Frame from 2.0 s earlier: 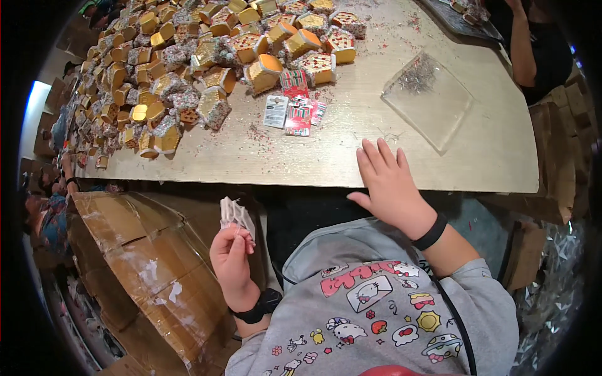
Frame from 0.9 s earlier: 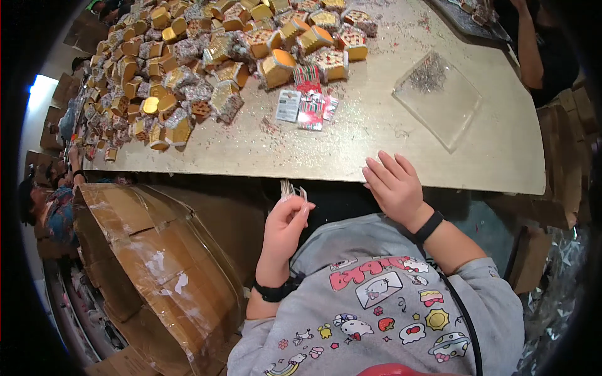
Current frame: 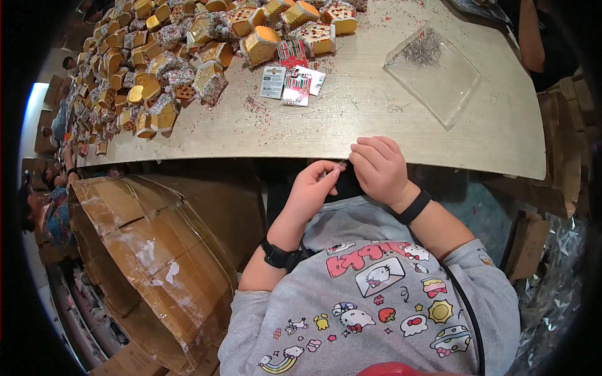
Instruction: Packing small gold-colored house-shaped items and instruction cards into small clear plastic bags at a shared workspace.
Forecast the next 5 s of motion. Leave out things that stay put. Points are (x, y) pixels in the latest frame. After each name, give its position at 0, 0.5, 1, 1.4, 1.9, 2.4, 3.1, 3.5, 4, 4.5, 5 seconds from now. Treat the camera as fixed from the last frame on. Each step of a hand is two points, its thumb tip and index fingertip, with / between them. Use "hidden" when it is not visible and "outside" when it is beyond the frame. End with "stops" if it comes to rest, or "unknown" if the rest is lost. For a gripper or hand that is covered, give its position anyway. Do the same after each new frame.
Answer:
bunch of red and white printed tags: (331, 171) (342, 174) (343, 175) (340, 176) (326, 173) (325, 174) (260, 192) (258, 199) (265, 202) (260, 194) (261, 194)
left hand: (336, 170)/(341, 168) (339, 157)/(351, 165) (341, 156)/(351, 163) (337, 164)/(347, 167) (315, 169)/(323, 156) (313, 168)/(322, 156) (252, 201)/(255, 187) (245, 208)/(249, 197) (253, 209)/(256, 198) (253, 201)/(255, 185) (247, 201)/(252, 188)
right hand: (358, 165)/(356, 154) (358, 166)/(355, 154) (359, 166)/(354, 155) (360, 166)/(360, 160) (356, 157)/(353, 153) (360, 191)/(357, 187) (312, 166)/(305, 153) (334, 180)/(320, 163) (360, 205)/(344, 210) (359, 139)/(359, 108) (359, 156)/(362, 116)

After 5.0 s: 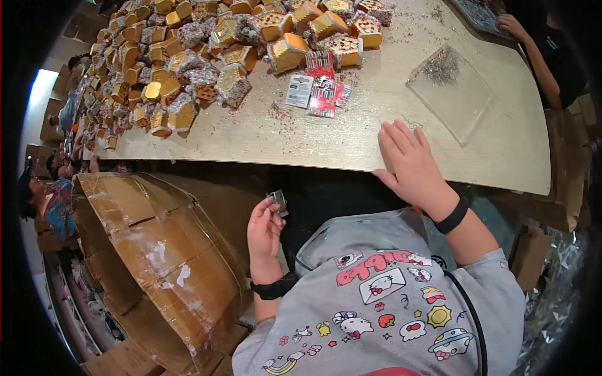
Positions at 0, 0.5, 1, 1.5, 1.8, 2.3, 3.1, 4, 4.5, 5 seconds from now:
bunch of red and white printed tags: (278, 202) (285, 195) (285, 175) (289, 164) (292, 173) (296, 175) (289, 169) (286, 170) (301, 170) (300, 168)
left hand: (264, 209)/(269, 196) (275, 204)/(280, 193) (329, 179)/(329, 166) (338, 172)/(336, 169) (325, 187)/(328, 172) (314, 195)/(319, 172) (326, 183)/(326, 163) (320, 195)/(319, 192) (324, 195)/(323, 194) (320, 192)/(317, 193)
right hand: (379, 171)/(385, 133) (375, 183)/(375, 144) (367, 176)/(361, 160) (362, 174)/(358, 168) (358, 178)/(360, 174) (339, 179)/(342, 176) (343, 171)/(347, 171) (328, 187)/(319, 184) stops

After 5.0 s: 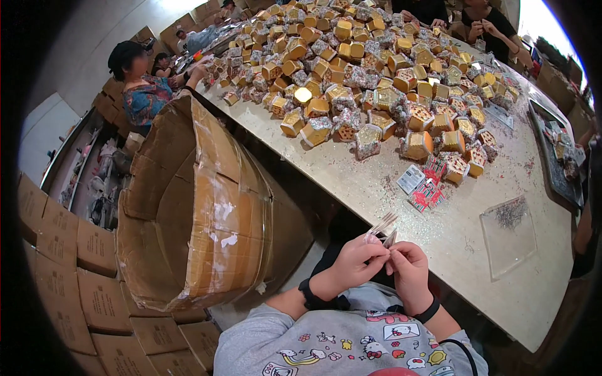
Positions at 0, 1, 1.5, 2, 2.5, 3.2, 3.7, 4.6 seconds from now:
bunch of red and white printed tags: (383, 229) (380, 224) (380, 226) (380, 226) (378, 237) (364, 212) (363, 223) (360, 220)
left hand: (385, 255)/(385, 253) (385, 253)/(389, 244) (383, 258)/(384, 254) (381, 254)/(379, 253) (373, 246)/(377, 241) (361, 227)/(368, 218) (359, 253)/(369, 240) (360, 241)/(356, 242)
right hand: (393, 254)/(390, 250) (392, 253)/(388, 250) (386, 261)/(382, 258) (387, 261)/(382, 258) (387, 254)/(381, 253) (370, 233)/(366, 234) (359, 254)/(355, 256) (363, 247)/(357, 246)

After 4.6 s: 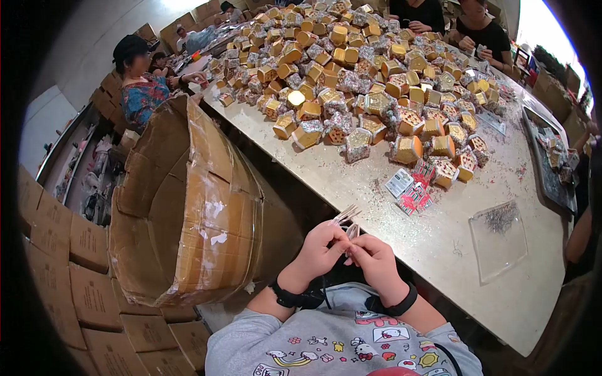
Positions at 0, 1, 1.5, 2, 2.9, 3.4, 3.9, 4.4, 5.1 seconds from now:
bunch of red and white printed tags: (348, 222) hidden hidden hidden hidden hidden hidden (358, 247) (369, 241)
gold house ornament with sprinkle roof: (358, 145) (359, 142) (354, 153) (346, 196) (346, 201) (346, 202) (340, 203) (344, 204) (359, 208)
left hand: (348, 242)/(343, 244) (363, 156)/(358, 139) (358, 162)/(347, 139) (312, 186)/(349, 183) (313, 192)/(345, 187) (312, 196)/(342, 188) (309, 195)/(340, 190) (322, 206)/(333, 189) (340, 213)/(344, 189)
right hand: (351, 249)/(345, 248) (363, 252)/(357, 250) (377, 244)/(372, 242) (373, 227)/(374, 218) (369, 231)/(372, 219) (367, 234)/(370, 224) (364, 234)/(363, 223) (360, 233)/(363, 225) (353, 243)/(377, 206)

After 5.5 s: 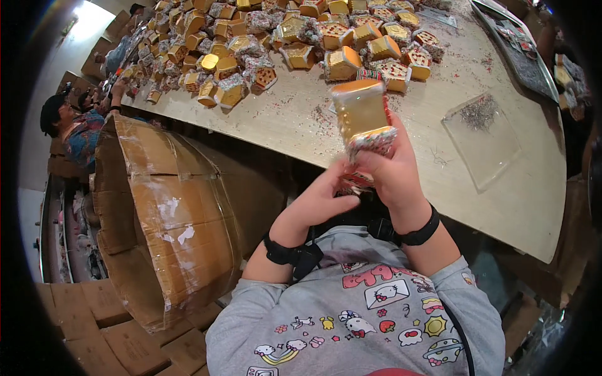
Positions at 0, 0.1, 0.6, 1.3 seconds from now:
bunch of red and white printed tags: (356, 180) (367, 181) (405, 192) (391, 192)
gold house ornament with sprinkle roof: (363, 118) (385, 107) (451, 59) (416, 91)
left hand: (357, 202)/(359, 152) (368, 205)/(372, 160) (353, 216)/(363, 187) (400, 205)/(389, 145)
right hand: (353, 155)/(365, 107) (373, 137)/(378, 102) (452, 68)/(442, 67) (428, 117)/(407, 104)

